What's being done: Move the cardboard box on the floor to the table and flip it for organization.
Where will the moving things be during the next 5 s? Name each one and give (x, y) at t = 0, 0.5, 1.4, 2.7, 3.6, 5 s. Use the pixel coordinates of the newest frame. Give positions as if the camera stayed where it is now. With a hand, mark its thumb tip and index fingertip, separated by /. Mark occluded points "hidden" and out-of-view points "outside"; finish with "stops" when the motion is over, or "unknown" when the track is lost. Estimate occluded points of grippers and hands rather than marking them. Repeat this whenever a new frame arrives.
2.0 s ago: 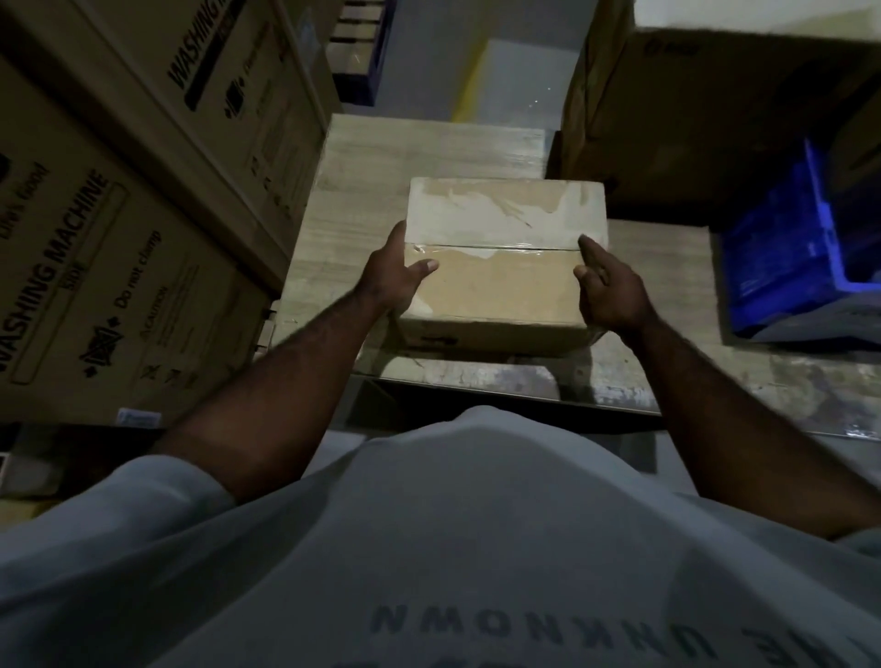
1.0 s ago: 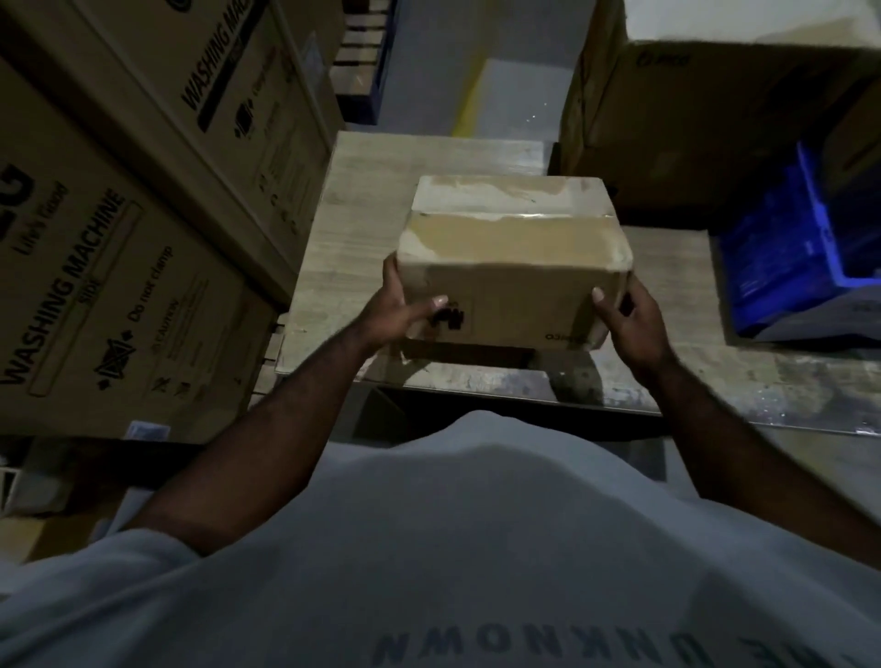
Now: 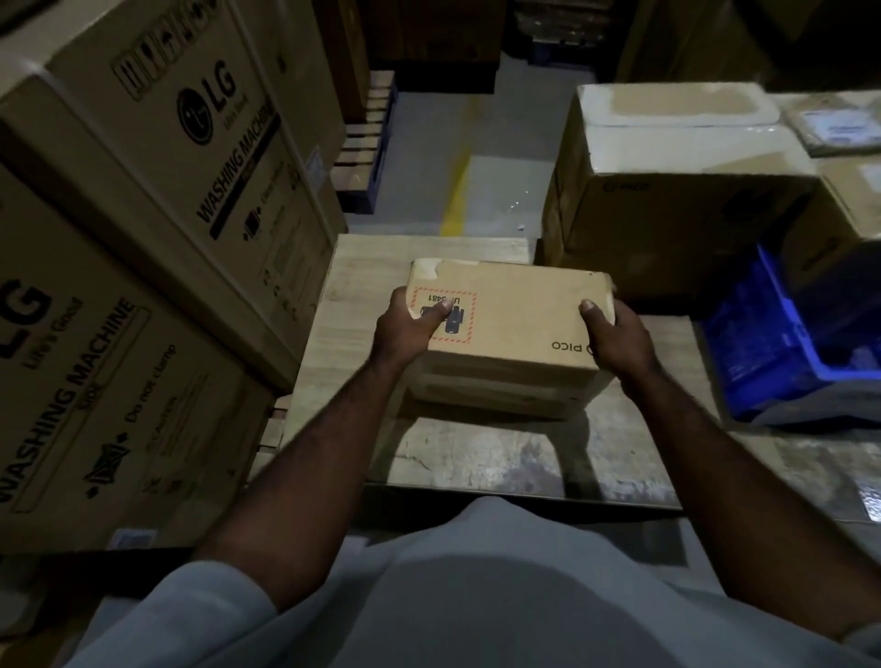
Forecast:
small taped PICO cardboard box: (507, 331) (507, 336) (503, 361) (533, 363) (566, 357) (636, 365)
left hand: (448, 302)/(422, 296) (395, 362)/(401, 352) (440, 351)/(422, 342) (453, 364)/(466, 385) (523, 344)/(493, 348) (547, 389)/(509, 379)
right hand: (586, 300)/(586, 303) (618, 386)/(612, 360) (582, 356)/(586, 359) (578, 368)/(607, 344) (616, 342)/(610, 302) (631, 354)/(666, 287)

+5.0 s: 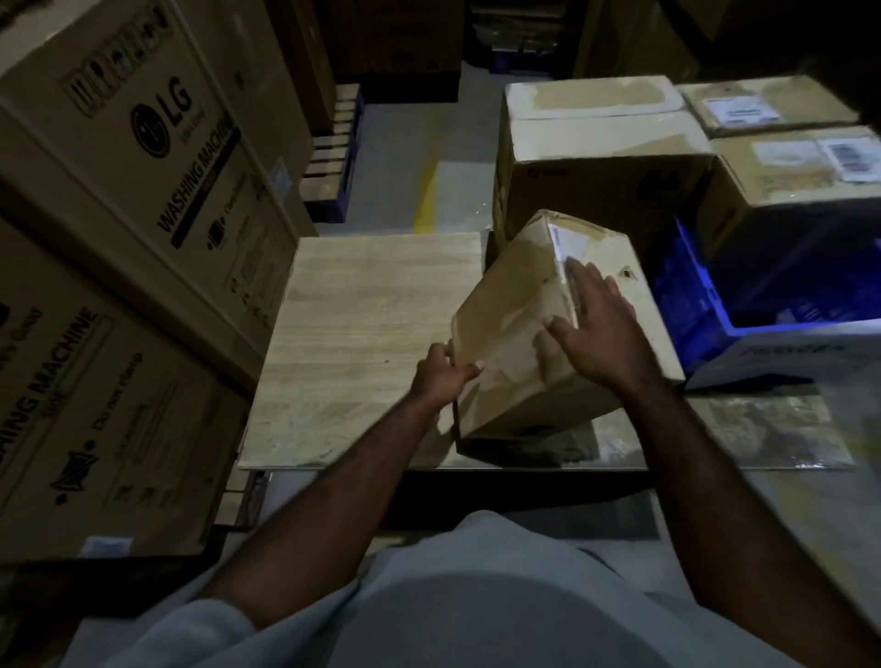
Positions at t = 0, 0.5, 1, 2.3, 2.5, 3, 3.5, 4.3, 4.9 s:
small taped PICO cardboard box: (557, 331) (571, 331) (488, 338) (458, 346) (450, 347) (469, 327) (472, 351) (465, 351) (464, 348)
left hand: (485, 360)/(454, 356) (500, 355)/(485, 370) (498, 330)/(479, 284) (472, 341)/(448, 303) (464, 339)/(422, 299) (402, 323)/(382, 317) (392, 344)/(397, 348) (414, 386)/(388, 354) (438, 427)/(404, 359)
right hand: (545, 317)/(572, 256) (628, 316)/(638, 276) (577, 382)/(567, 360) (535, 361)/(527, 375) (532, 361)/(532, 374) (544, 339)/(563, 328) (552, 375)/(544, 342) (527, 374)/(537, 344) (503, 421)/(513, 366)

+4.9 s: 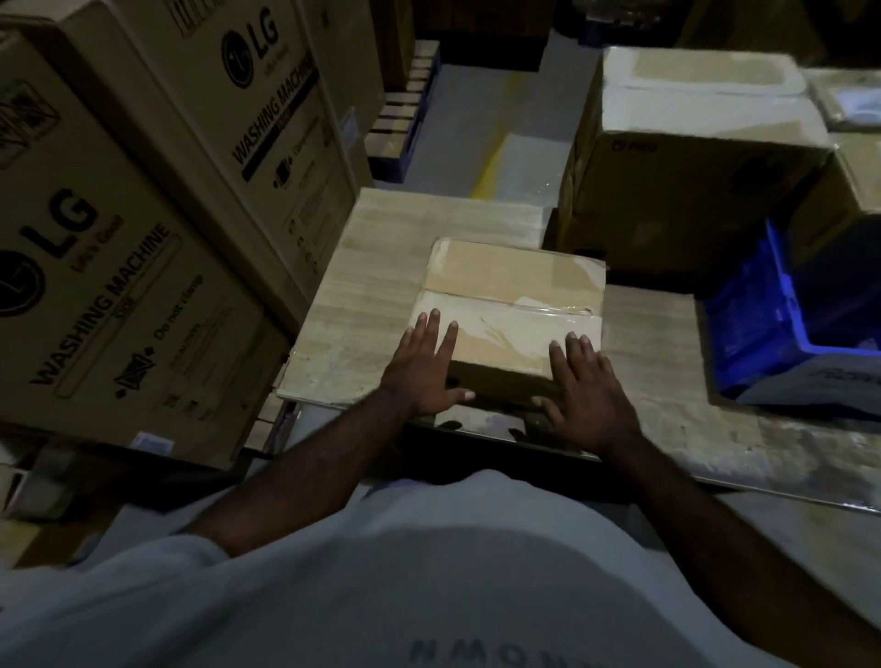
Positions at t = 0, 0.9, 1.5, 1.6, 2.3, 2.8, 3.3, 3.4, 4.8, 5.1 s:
small taped PICO cardboard box: (509, 320) (509, 320) (509, 320) (509, 320) (509, 320) (510, 314) (513, 281) (514, 287) stops
left hand: (473, 390)/(450, 318) (477, 335)/(450, 284) (473, 309)/(451, 275) (473, 295)/(453, 262) (470, 274)/(450, 241) (465, 261)/(433, 216) (442, 291)/(432, 251) (449, 302)/(429, 264) (486, 249)/(457, 225) (481, 259)/(449, 221)
right hand: (540, 396)/(559, 343) (527, 343)/(564, 309) (536, 317)/(571, 289) (543, 300)/(577, 272) (542, 279)/(580, 250) (565, 276)/(596, 252) (571, 321)/(602, 271) (571, 331)/(600, 278) (550, 265)/(591, 231) (546, 263)/(592, 229)

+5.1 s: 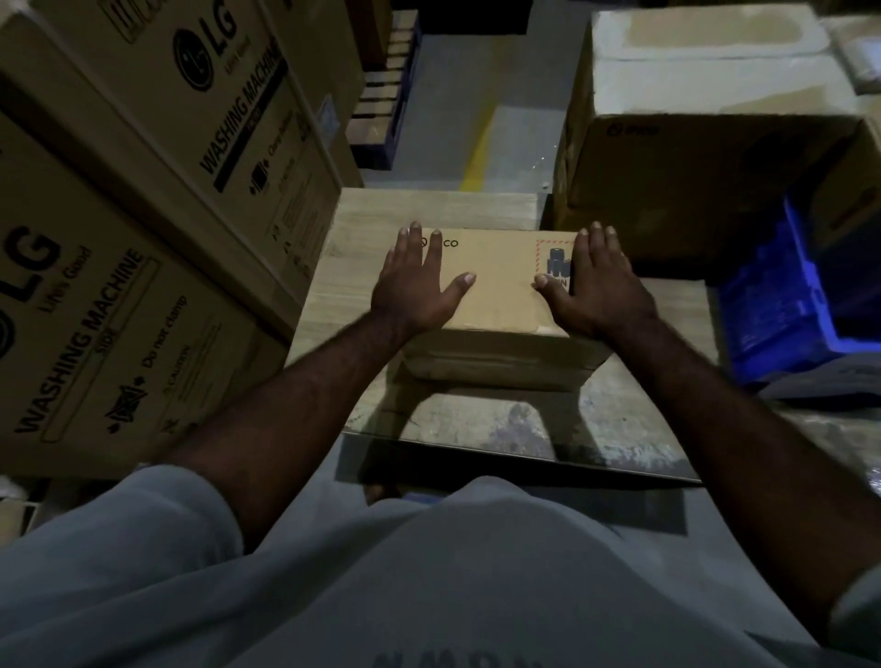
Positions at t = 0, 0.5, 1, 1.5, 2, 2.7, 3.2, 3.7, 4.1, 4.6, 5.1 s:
small taped PICO cardboard box: (504, 303) (509, 305) (513, 299) (513, 327) (510, 327) (510, 327) (510, 327) (510, 327) (510, 327) (513, 289) (513, 308)
left hand: (467, 273)/(430, 231) (471, 277)/(403, 221) (456, 317)/(410, 267) (450, 387)/(418, 359) (488, 399)/(440, 322) (490, 386)/(444, 321) (479, 326)/(444, 284) (487, 335)/(446, 285) (473, 285)/(408, 252) (462, 329)/(408, 253) (492, 359)/(454, 286)
right hand: (540, 273)/(589, 229) (554, 270)/(608, 235) (579, 305)/(606, 243) (578, 400)/(594, 367) (526, 412)/(570, 332) (516, 407)/(570, 329) (531, 341)/(582, 289) (542, 329)/(587, 288) (566, 313)/(593, 303) (589, 335)/(621, 320) (574, 368)/(602, 308)

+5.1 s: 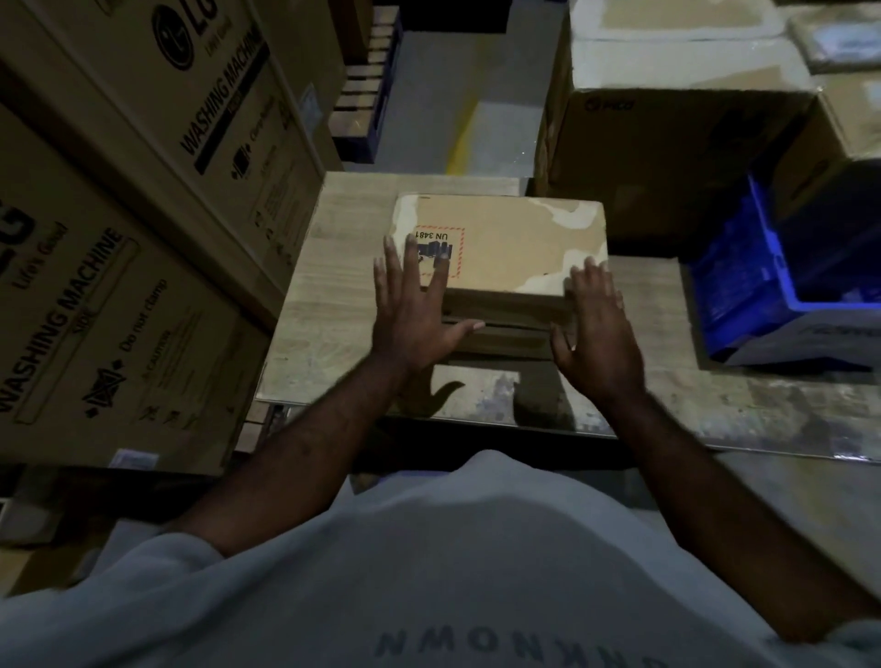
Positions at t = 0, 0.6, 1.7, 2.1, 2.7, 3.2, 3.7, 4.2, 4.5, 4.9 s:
small taped PICO cardboard box: (498, 275) (497, 274) (497, 274) (496, 271) (514, 240) (509, 254) (560, 266) stops
left hand: (479, 322)/(441, 253) (486, 337)/(462, 261) (479, 256)/(446, 206) (442, 257)/(387, 243) (464, 235)/(428, 193) (540, 306)/(563, 215) (510, 309)/(513, 225) (534, 310)/(515, 232) (553, 288)/(517, 226) (546, 213)/(511, 166)
right hand: (558, 330)/(583, 270) (541, 337)/(560, 278) (510, 245)/(560, 201) (531, 271)/(569, 241) (564, 230)/(590, 227) (596, 261)/(570, 264) (644, 246)/(697, 191) (580, 312)/(620, 241) (569, 299)/(622, 238) (578, 214)/(631, 171)

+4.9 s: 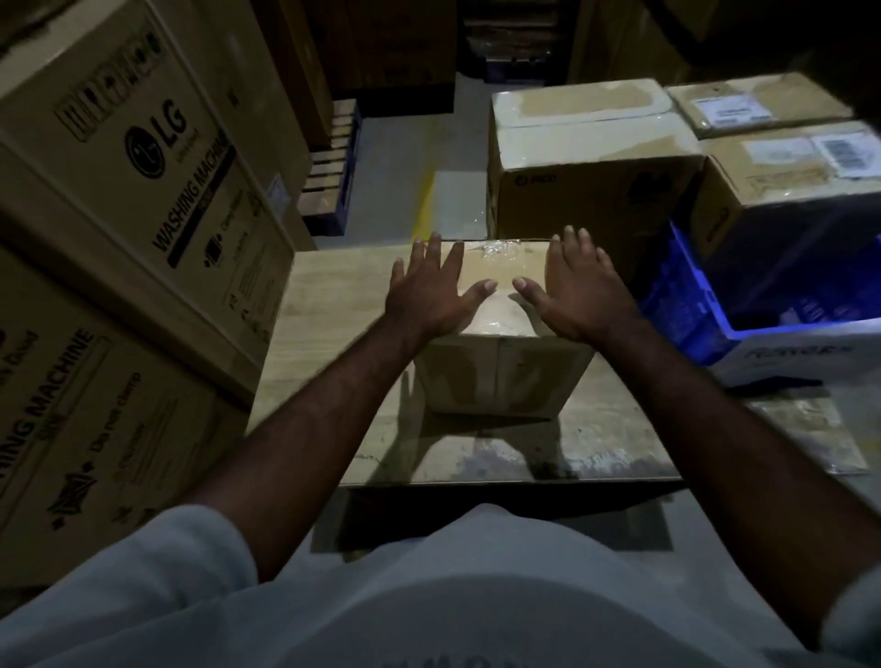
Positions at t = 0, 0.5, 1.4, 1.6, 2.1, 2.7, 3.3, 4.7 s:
small taped PICO cardboard box: (501, 322) (501, 323) (443, 332) (477, 352) (487, 361) (487, 361) (487, 361) (500, 333)
left hand: (490, 279)/(455, 240) (430, 267)/(411, 251) (485, 360)/(474, 294) (493, 393)/(500, 334) (493, 403)/(446, 335) (499, 373)/(450, 317) (483, 355)/(434, 302) (507, 384)/(499, 303)
right hand: (517, 278)/(560, 236) (536, 275)/(576, 238) (554, 339)/(549, 327) (583, 340)/(569, 323) (539, 402)/(559, 352) (525, 351)/(546, 315) (510, 327)/(542, 285) (565, 320)/(578, 278)

